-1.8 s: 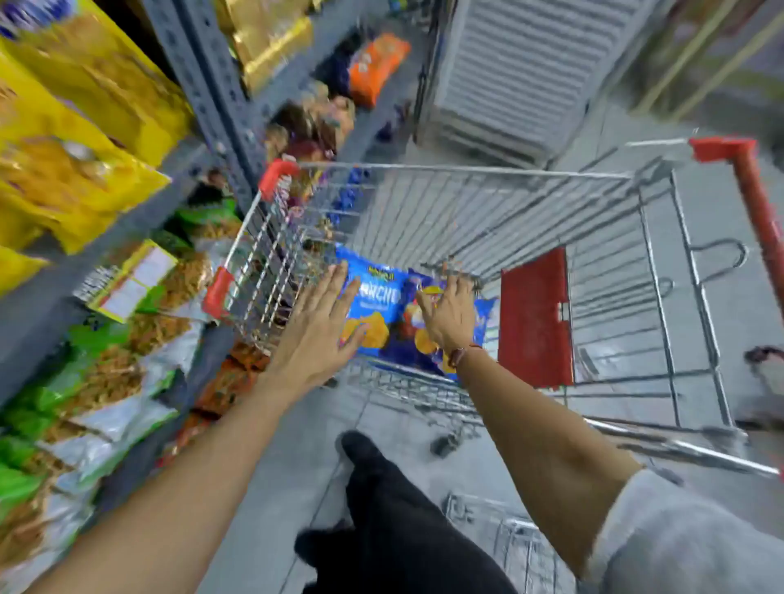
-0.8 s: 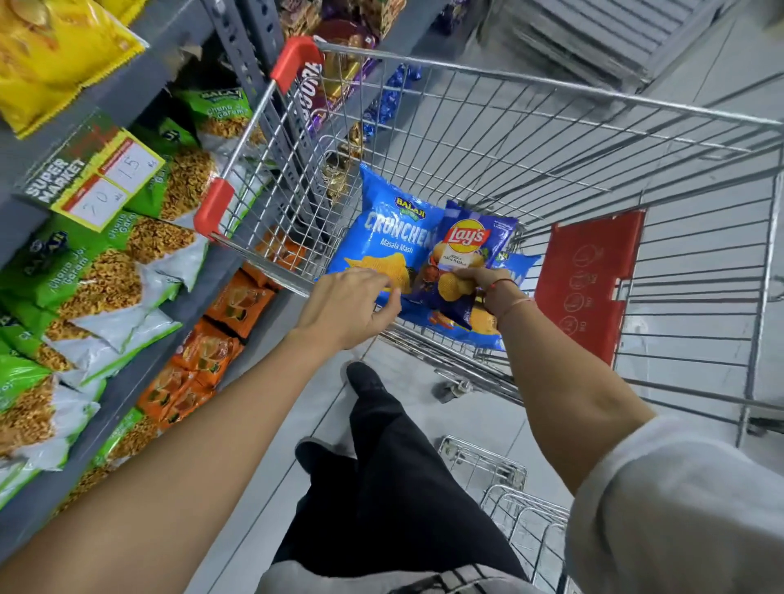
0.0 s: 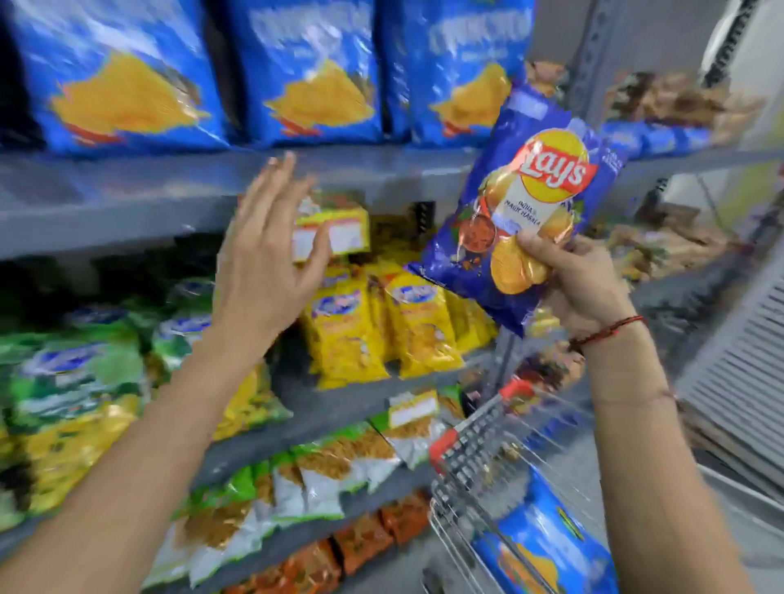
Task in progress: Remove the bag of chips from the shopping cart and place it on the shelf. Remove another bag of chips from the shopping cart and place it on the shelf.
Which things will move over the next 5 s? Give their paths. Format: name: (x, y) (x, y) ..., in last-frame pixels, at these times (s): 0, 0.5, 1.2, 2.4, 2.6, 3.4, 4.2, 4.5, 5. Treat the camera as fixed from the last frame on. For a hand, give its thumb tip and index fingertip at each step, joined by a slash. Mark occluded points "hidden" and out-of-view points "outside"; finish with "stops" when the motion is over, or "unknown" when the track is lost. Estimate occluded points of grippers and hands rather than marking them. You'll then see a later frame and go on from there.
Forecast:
dark blue Lay's chips bag: (524, 208) outside outside hidden hidden hidden hidden hidden hidden
blue Balaji Crunchem chips bag: (545, 545) (545, 545) (545, 545) (545, 545) (545, 545) (540, 538) (604, 391) (618, 274) outside
left hand: (322, 227)/(307, 184) outside outside (519, 440)/(506, 426) (545, 481)/(531, 474) (535, 552)/(518, 528) (587, 400)/(571, 390) (588, 282)/(571, 274) outside/(400, 3)
right hand: (519, 238)/(513, 225) (36, 47)/(32, 33) outside (577, 488)/(584, 485) (578, 552)/(597, 567) (558, 548)/(566, 569) (624, 409)/(625, 412) (645, 276)/(647, 279) outside

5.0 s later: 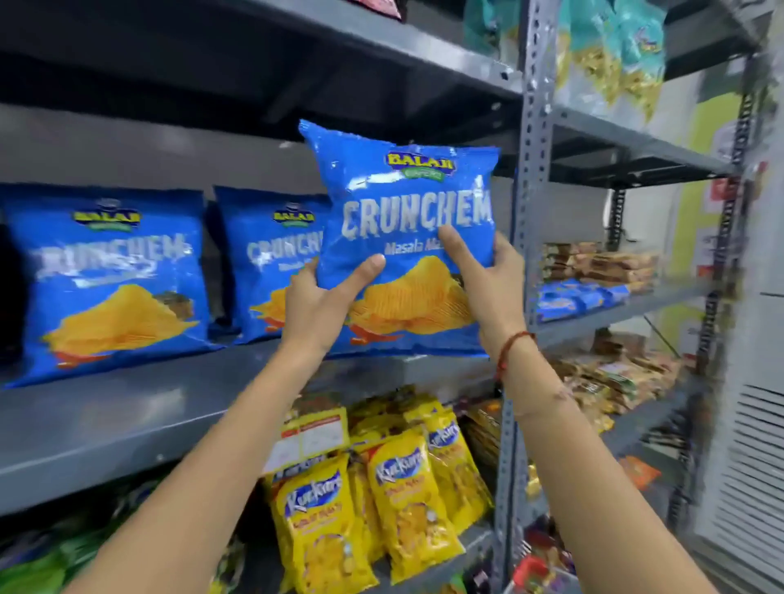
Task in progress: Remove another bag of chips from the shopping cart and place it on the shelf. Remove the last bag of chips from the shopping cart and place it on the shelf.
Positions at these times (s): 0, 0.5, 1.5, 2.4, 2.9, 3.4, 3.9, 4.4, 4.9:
blue Balaji Crunchem chips bag: (404, 242) (298, 272) hidden hidden hidden hidden (306, 278) stops
blue Balaji Crunchem chips bag: outside outside outside outside outside outside (593, 376) (314, 239) (115, 296)
left hand: (382, 258)/(370, 259) (279, 263)/(271, 261) (575, 544)/(564, 515) outside outside outside (593, 437)/(545, 379) (307, 294)/(250, 243) (90, 330)/(43, 292)
right hand: (438, 221)/(450, 238) (322, 243)/(359, 242) (638, 556)/(651, 550) outside outside outside (619, 364)/(622, 356) (334, 198)/(360, 189) (109, 229)/(196, 226)

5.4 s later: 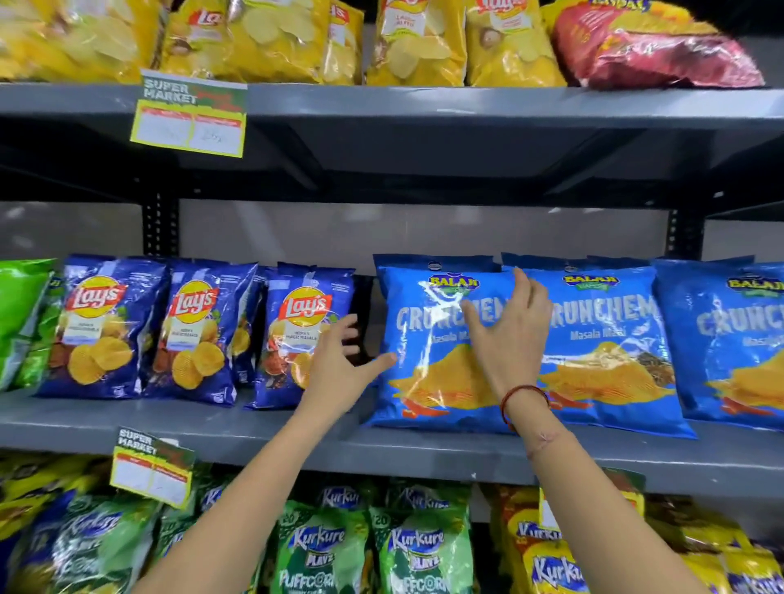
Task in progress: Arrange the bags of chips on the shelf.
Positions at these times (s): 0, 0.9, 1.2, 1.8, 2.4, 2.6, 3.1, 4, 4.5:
blue Balaji Crunchem chips bag: (443, 347) (453, 349) (453, 349) (446, 350) (436, 328) (436, 331) (461, 341) stops
left hand: (394, 354)/(356, 315) (255, 399)/(244, 371) (271, 355)/(259, 340) (417, 267)/(409, 295) (396, 248)/(393, 265) (394, 251)/(377, 264) (572, 371)/(534, 312) (572, 395)/(526, 337) (455, 333)/(428, 289)
right hand: (466, 300)/(514, 272) (287, 396)/(323, 366) (339, 353)/(372, 310) (464, 379)/(515, 351) (440, 373)/(485, 336) (446, 372)/(495, 332) (623, 345)/(692, 319) (619, 385)/(644, 349) (593, 353)/(624, 328)

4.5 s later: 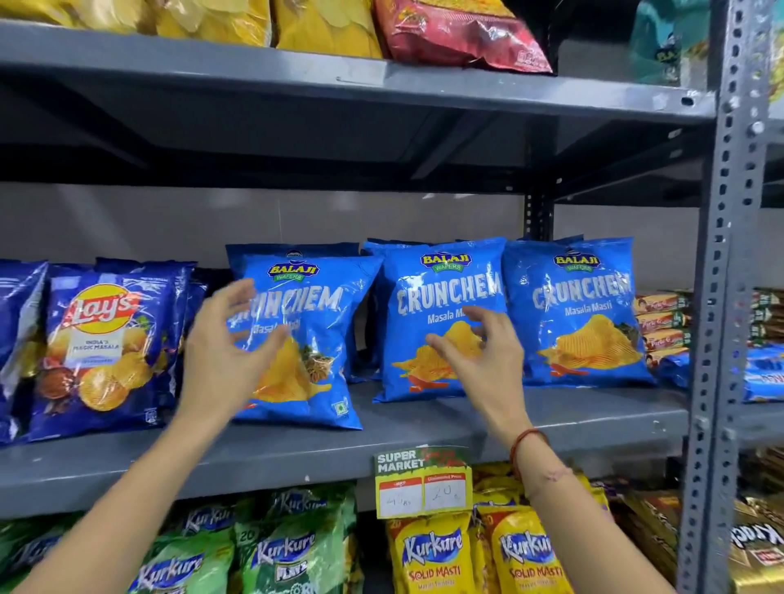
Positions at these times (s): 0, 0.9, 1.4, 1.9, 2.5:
blue Balaji Crunchem chips bag: (298, 339) (294, 323) (291, 335) (291, 335) (283, 314)
left hand: (284, 327)/(252, 280) (273, 335)/(238, 317) (299, 308)/(246, 259) (250, 301)/(207, 286) (273, 311)/(248, 290)
right hand: (427, 335)/(459, 308) (310, 319)/(341, 295) (375, 266)/(411, 228) (345, 313)/(374, 290) (297, 338)/(333, 285)

